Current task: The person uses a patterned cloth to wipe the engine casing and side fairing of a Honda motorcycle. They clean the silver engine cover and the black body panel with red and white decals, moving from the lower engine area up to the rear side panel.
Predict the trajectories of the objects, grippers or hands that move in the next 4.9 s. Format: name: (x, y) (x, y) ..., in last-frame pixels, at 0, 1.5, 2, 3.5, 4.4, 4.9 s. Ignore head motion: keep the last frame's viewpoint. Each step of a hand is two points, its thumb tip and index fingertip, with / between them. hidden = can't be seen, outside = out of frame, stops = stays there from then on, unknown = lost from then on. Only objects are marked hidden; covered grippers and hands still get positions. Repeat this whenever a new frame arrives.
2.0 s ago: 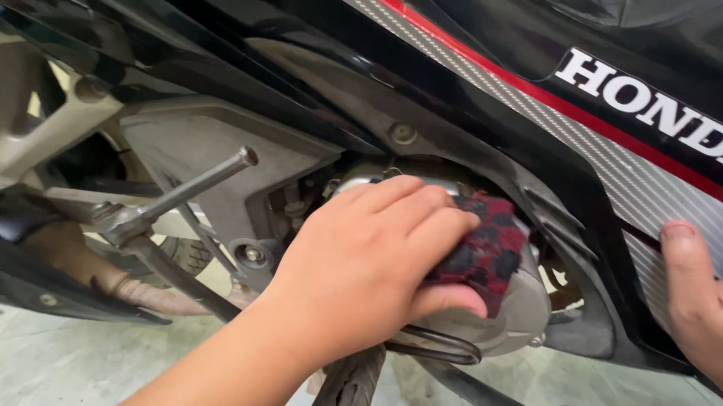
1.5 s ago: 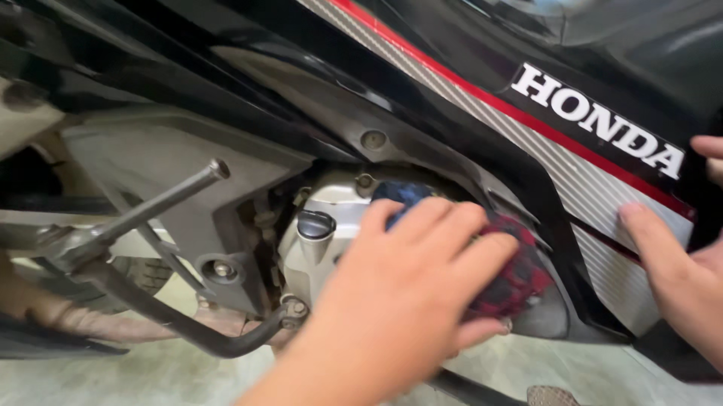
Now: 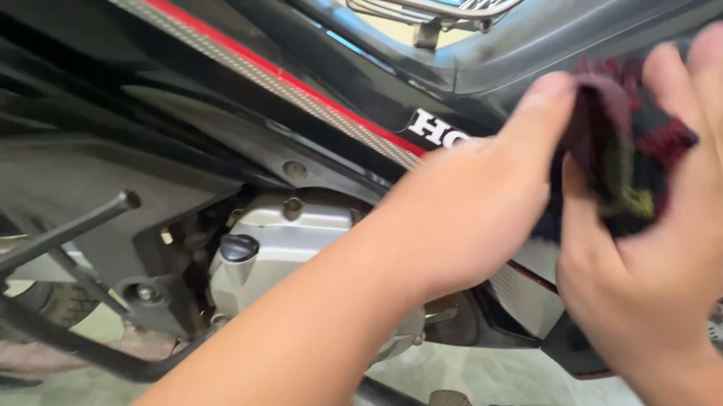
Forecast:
red and black patterned cloth: (621, 147) (500, 172) (495, 139) (501, 208) (494, 196) (508, 247)
left hand: (547, 81)/(570, 209) (389, 252)/(372, 263) (383, 251)/(364, 265) (377, 249)/(369, 262) stops
right hand: (571, 158)/(664, 69) (441, 224)/(457, 160) (443, 166)/(456, 97) (438, 263)/(467, 210) (440, 225)/(452, 176) (450, 275)/(450, 239)

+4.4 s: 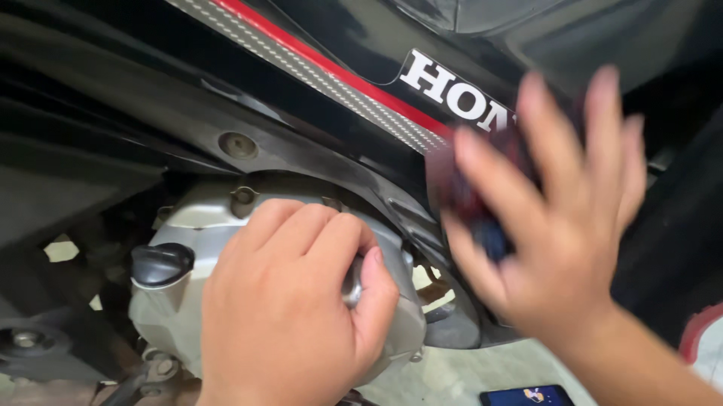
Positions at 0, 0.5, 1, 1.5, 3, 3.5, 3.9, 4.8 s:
red and black patterned cloth: (525, 175) (538, 239) (539, 281) (556, 247) (564, 103) (561, 197) (550, 268) (564, 103)
right hand: (450, 216)/(468, 151) (463, 279)/(462, 233) (472, 307)/(484, 260) (489, 288)/(505, 240) (481, 161)/(493, 104) (485, 252)/(498, 201) (484, 327)/(499, 269) (487, 179)/(501, 120)

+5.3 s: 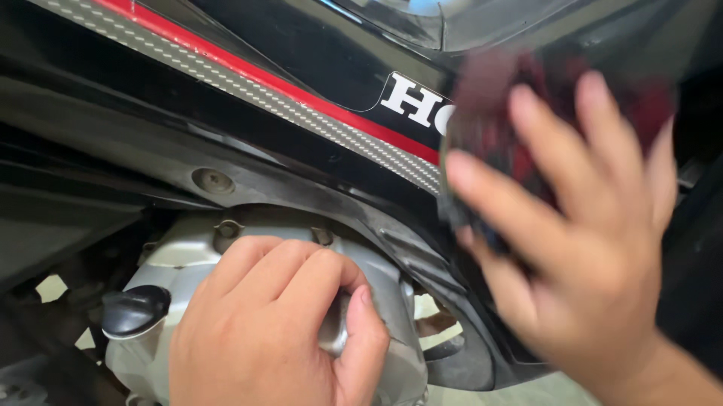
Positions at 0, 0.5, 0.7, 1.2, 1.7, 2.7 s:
red and black patterned cloth: (548, 141) (544, 239) (539, 110) (540, 100) (539, 241) (510, 258)
right hand: (468, 238)/(464, 185) (489, 303)/(478, 261) (467, 203)/(469, 127) (481, 205)/(492, 112) (495, 300)/(499, 230) (504, 279)/(507, 238)

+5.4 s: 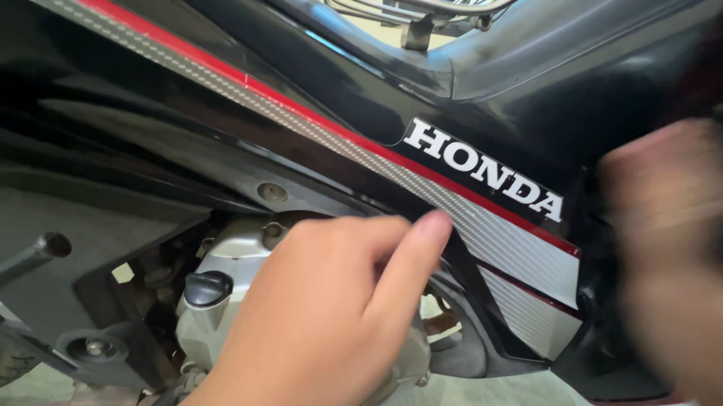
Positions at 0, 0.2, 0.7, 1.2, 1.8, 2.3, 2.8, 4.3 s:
red and black patterned cloth: hidden (533, 223) (551, 165) (540, 230) (545, 242) (538, 273) (546, 299) (546, 196)
left hand: (444, 227)/(365, 310) (408, 283)/(374, 315) (385, 279)/(367, 302) (379, 279)/(364, 307) stops
right hand: (650, 154)/(632, 176) (466, 307)/(507, 205) (504, 185)/(590, 90) (482, 264)/(550, 182) (497, 272)/(533, 195) (479, 332)/(500, 257) (485, 339)/(522, 286) (486, 251)/(497, 186)

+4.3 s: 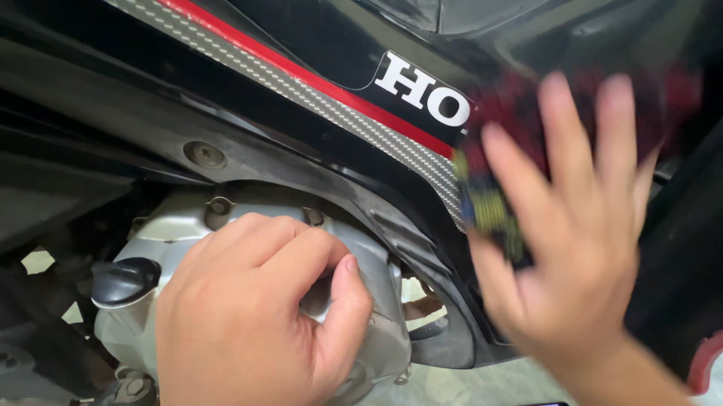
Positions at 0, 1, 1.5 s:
red and black patterned cloth: (554, 152) (474, 32) (537, 148)
right hand: (477, 224)/(492, 142) (426, 119)/(407, 6) (463, 225)/(464, 139)

